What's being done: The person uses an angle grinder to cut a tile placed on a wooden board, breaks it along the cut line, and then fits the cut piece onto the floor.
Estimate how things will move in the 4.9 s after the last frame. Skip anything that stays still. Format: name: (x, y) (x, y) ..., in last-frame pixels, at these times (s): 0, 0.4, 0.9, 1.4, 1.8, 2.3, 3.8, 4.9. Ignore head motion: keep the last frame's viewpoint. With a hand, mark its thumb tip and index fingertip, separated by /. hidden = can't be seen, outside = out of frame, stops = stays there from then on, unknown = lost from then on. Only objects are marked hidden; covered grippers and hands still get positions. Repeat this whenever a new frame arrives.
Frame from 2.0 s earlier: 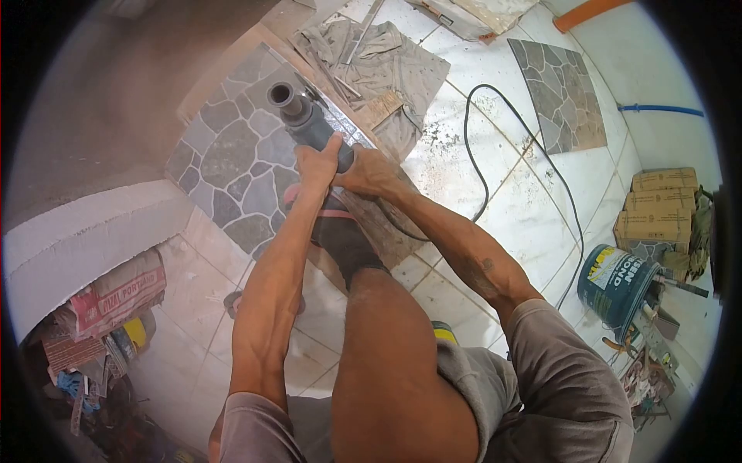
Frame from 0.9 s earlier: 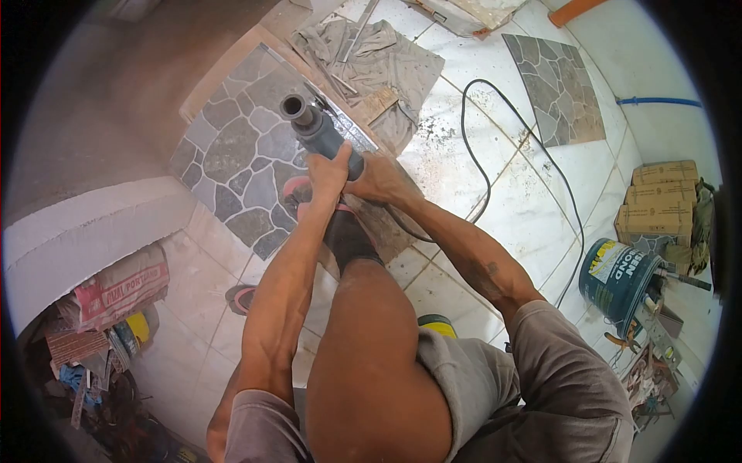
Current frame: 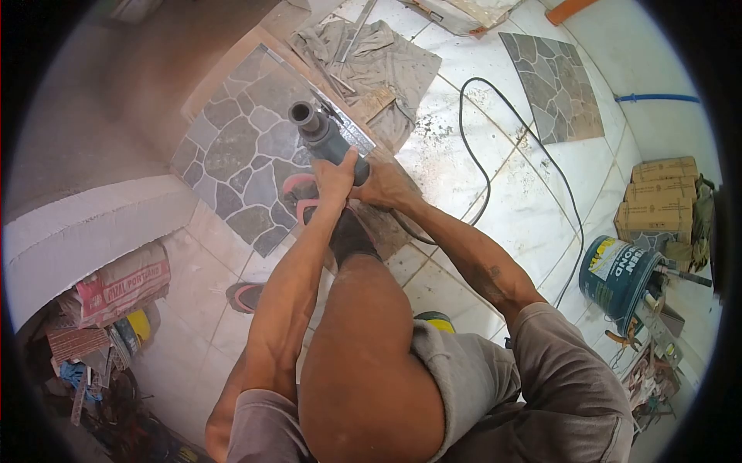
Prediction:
corded angle grinder: (327, 142) (330, 146) (335, 150) (340, 155) (345, 161) (349, 165) (362, 178) (323, 149)
left hand: (354, 149)/(326, 155) (358, 154)/(332, 164) (362, 156)/(337, 166) (361, 162)/(345, 171) (368, 170)/(360, 176) (375, 173)/(370, 181) (388, 186)/(385, 193) (354, 164)/(328, 167)
right hand: (346, 194)/(366, 173) (349, 198)/(372, 176) (351, 201)/(373, 179) (358, 207)/(376, 184) (369, 211)/(384, 187) (373, 215)/(388, 195) (384, 228)/(394, 205) (351, 218)/(378, 180)

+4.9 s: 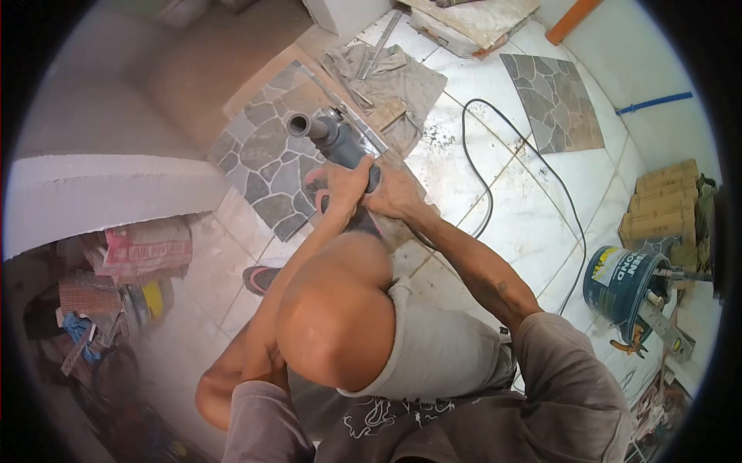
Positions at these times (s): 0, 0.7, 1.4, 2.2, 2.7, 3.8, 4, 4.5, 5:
corded angle grinder: (341, 142) (392, 129) stops
left hand: (365, 156)/(345, 160) (246, 242)/(229, 225) (203, 292)/(191, 265) stops
right hand: (359, 197)/(384, 170) (403, 165)/(421, 161) (402, 162)/(421, 163) (403, 163)/(422, 164) (402, 162)/(422, 162) (403, 158)/(426, 153) (404, 157)/(427, 152) (408, 160)/(429, 155) (414, 162)/(432, 158)

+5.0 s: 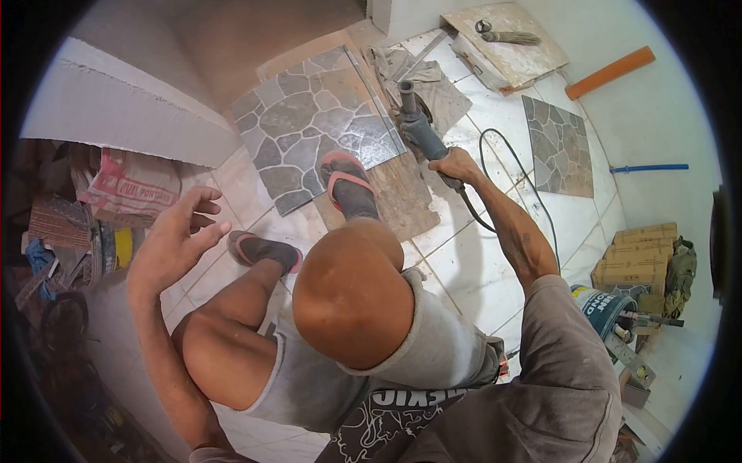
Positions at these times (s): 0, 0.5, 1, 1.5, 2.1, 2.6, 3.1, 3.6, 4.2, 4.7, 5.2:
corded angle grinder: (422, 135) (422, 136) (422, 136) (445, 97) (444, 95) (448, 97) (452, 104) stops
thin tile offcut strip: (376, 97) (376, 97) (376, 97) (376, 97) (376, 97) (376, 97) (376, 97) (375, 94) (378, 97) (398, 94) (413, 67)
left hand: (224, 225)/(215, 197) (224, 224)/(215, 196) (226, 225)/(215, 198) (200, 248)/(193, 221) (199, 247)/(191, 219) (202, 256)/(194, 226) (185, 263)/(185, 236) (176, 298)/(195, 232) (160, 317)/(210, 207) (168, 306)/(219, 210) (176, 315)/(219, 221)
right hand: (434, 167)/(448, 169) (436, 168)/(448, 168) (437, 170)/(448, 166) (453, 128)/(470, 120) (442, 122)/(464, 113) (444, 127)/(468, 117) (447, 133)/(469, 121) (395, 149)/(405, 143) (397, 146)/(403, 146) (414, 143)/(411, 145) (404, 91)/(402, 94)

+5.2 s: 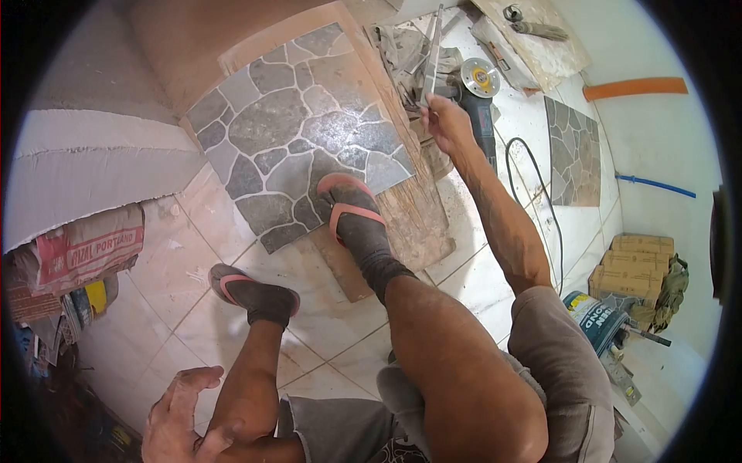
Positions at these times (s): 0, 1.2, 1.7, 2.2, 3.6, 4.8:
gray stone-pattern tile: (573, 153) (573, 153) (573, 153) (573, 153) (573, 153) (558, 157)
thin tile offcut strip: (432, 56) (429, 35) stops
left hand: outside/(231, 404) (227, 378)/(206, 348) (262, 374)/(231, 341) (286, 244)/(285, 249) (357, 259)/(353, 259) (568, 208)/(552, 189)
right hand: (430, 94)/(425, 97) (445, 269)/(446, 265) (657, 271)/(649, 253) (573, 320)/(579, 298) (564, 214)/(563, 216) (594, 190)/(596, 200)

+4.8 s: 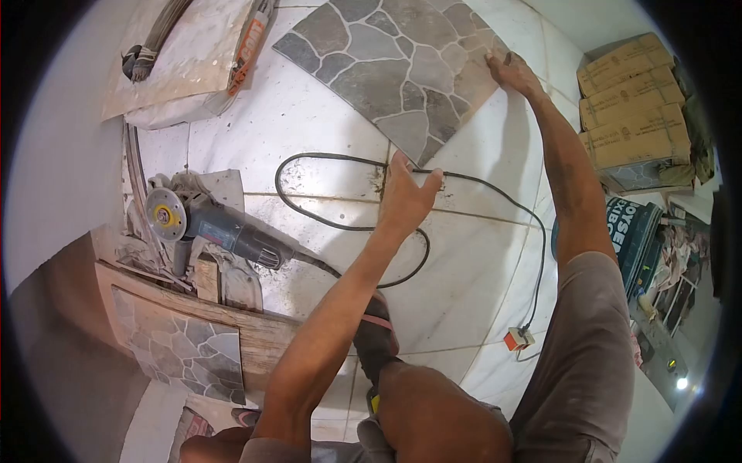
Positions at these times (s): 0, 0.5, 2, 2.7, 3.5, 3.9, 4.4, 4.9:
gray stone-pattern tile: (183, 347) (183, 347) (183, 347) (196, 325) (226, 352) (223, 351) (220, 350) (218, 396)
gray stone-pattern tile: (397, 64) (396, 61) (449, 163) (490, 191) (463, 174) (463, 185) (451, 176) (454, 143)
left hand: (437, 172)/(398, 154) (428, 153)/(396, 149) (228, 361)/(230, 347) (241, 385)/(249, 388) (262, 387)/(254, 383) (278, 326)/(270, 311) (261, 330)/(259, 318) (259, 414)/(248, 406)
right hand: (487, 56)/(508, 60) (496, 60)/(517, 67) (550, 168)/(536, 150) (587, 189)/(576, 173) (579, 133)/(566, 132) (584, 141)/(568, 140) (575, 113)/(563, 123) (560, 81)/(548, 94)

